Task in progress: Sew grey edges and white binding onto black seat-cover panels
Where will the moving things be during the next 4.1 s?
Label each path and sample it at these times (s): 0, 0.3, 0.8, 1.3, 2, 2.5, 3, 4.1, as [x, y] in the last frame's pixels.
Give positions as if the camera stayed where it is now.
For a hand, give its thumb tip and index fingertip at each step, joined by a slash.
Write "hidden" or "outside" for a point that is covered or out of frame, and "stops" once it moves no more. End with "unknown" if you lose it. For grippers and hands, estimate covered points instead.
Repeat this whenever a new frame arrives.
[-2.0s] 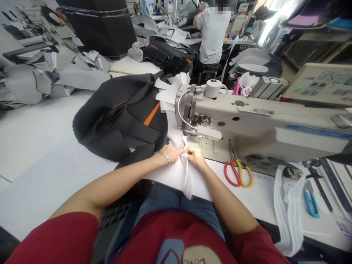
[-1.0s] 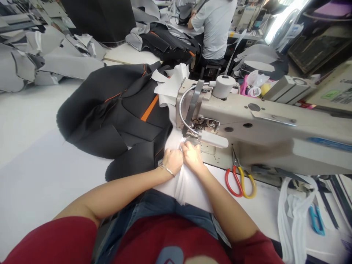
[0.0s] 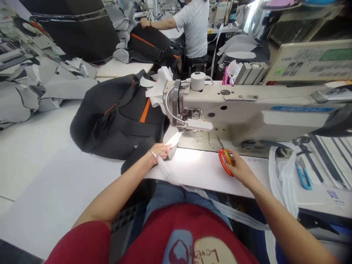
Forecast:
black seat cover with orange stripe and grey backing: [125, 116] [125, 115] [124, 115] [125, 121] [122, 117] [122, 116] [122, 118] [126, 108]
scissors with red and yellow handles: [225, 155] [201, 162] [189, 155] [210, 153] [220, 150] stops
long white binding strip: [172, 176] [172, 171] [169, 172] [190, 172] [221, 173] [221, 173] [221, 173] hidden
left hand: [172, 145]/[171, 147] [173, 146]/[172, 148] [177, 150]/[174, 152] [197, 146]/[201, 145] [170, 149]/[173, 148] [169, 148]/[175, 147] [169, 156]/[177, 152] [175, 137]/[177, 138]
right hand: [225, 164]/[223, 151] [202, 170]/[191, 164] [187, 159]/[183, 158] [210, 164]/[209, 151] [181, 144]/[180, 144] [176, 149]/[176, 151] [182, 148]/[178, 148] [181, 140]/[179, 136]

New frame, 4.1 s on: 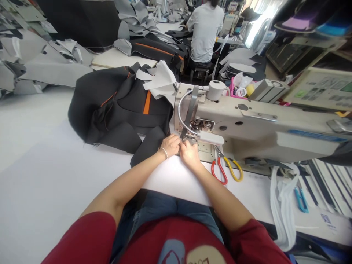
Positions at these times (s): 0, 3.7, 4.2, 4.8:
black seat cover with orange stripe and grey backing: [127, 106] [113, 105] stops
right hand: [183, 149]/[181, 143] [94, 198]/[83, 186] [111, 196]/[85, 186] [108, 204]/[98, 184]

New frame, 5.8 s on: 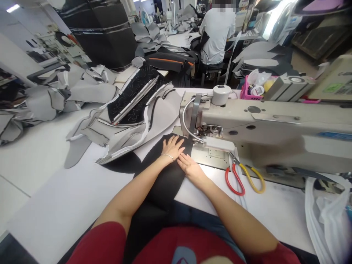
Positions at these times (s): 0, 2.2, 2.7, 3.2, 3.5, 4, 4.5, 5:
black seat cover with orange stripe and grey backing: [129, 117] [162, 103] [160, 118] [162, 109] [161, 108] [161, 107] stops
long black panel with grey backing: [162, 182] [148, 181] [151, 201] [157, 187] [157, 188] [159, 190] [162, 187] [161, 184]
left hand: [183, 148]/[183, 140] [159, 123]/[159, 119] [164, 161]/[167, 160] [175, 145]/[179, 142] [184, 157]/[186, 152] [182, 153]/[187, 149] [182, 145]/[185, 144] [186, 144]/[187, 145]
right hand: [184, 168]/[176, 161] [173, 141]/[172, 138] [176, 152]/[179, 149] [186, 146]/[188, 148] [186, 146]/[188, 149] [187, 146]/[187, 149] [186, 164]/[181, 160] [184, 161]/[180, 156]

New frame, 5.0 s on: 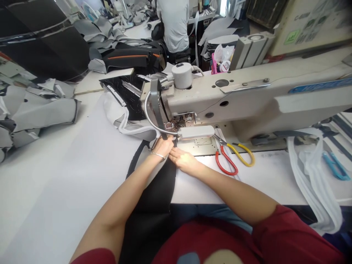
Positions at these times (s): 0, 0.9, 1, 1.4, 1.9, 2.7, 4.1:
long black panel with grey backing: [154, 192] [157, 190] [157, 191] [162, 193] [161, 199] [165, 197] [142, 206]
left hand: [170, 141]/[172, 141] [171, 145]/[174, 141] [172, 145]/[174, 142] [174, 142]/[175, 139] [174, 150]/[175, 144] [174, 145]/[176, 148] [171, 153]/[175, 153]
right hand: [172, 159]/[167, 155] [175, 157]/[172, 149] [175, 154]/[174, 150] [178, 151]/[175, 149] [179, 151]/[176, 149] [182, 151]/[178, 150] [169, 170]/[165, 166]

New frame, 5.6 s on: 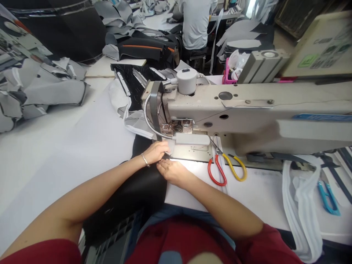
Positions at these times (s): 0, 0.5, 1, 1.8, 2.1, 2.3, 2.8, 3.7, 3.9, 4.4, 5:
black seat cover with orange stripe and grey backing: [133, 95] [132, 94] [132, 94] [127, 98] [127, 98] [127, 98] [128, 100] [132, 95] stops
long black panel with grey backing: [135, 194] [141, 185] [145, 183] [142, 182] [141, 179] [146, 182] [141, 190] [141, 183] [142, 185] [144, 187] [143, 181]
left hand: [161, 151]/[168, 154] [164, 145]/[169, 149] [167, 141]/[171, 144] [146, 145]/[141, 147] [145, 135]/[145, 123] [138, 131]/[140, 127] [159, 142]/[163, 139] [165, 140]/[166, 143] [169, 142]/[168, 144] [173, 143]/[172, 145] [161, 141]/[161, 142]
right hand: [163, 172]/[157, 166] [168, 159]/[164, 159] [173, 154]/[165, 155] unknown

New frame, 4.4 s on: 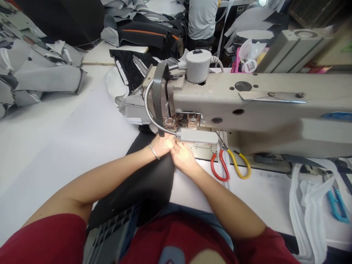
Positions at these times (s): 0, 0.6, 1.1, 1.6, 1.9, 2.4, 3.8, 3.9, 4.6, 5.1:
black seat cover with orange stripe and grey backing: [131, 84] [131, 84] [130, 90] [129, 90] [128, 85] [127, 103] [123, 103] [122, 101] [124, 105] [124, 100]
long black panel with grey backing: [143, 183] [142, 178] [142, 183] [142, 186] [143, 181] [141, 194] [150, 192] [149, 193] [142, 195] [137, 189]
left hand: [175, 139]/[174, 141] [163, 136]/[162, 137] [167, 144]/[166, 145] [174, 143]/[173, 146] [138, 140]/[140, 129] [135, 150]/[140, 153] [166, 151]/[169, 146] [154, 151]/[159, 142] [122, 133]/[121, 130] [115, 119]/[118, 121]
right hand: [172, 151]/[170, 148] [167, 157]/[164, 154] [167, 158]/[164, 155] [170, 154]/[169, 156] [163, 169]/[157, 159] [164, 182]/[153, 172] [164, 151]/[166, 151] [165, 154]/[163, 154] [171, 186]/[156, 183] [164, 188]/[152, 180]

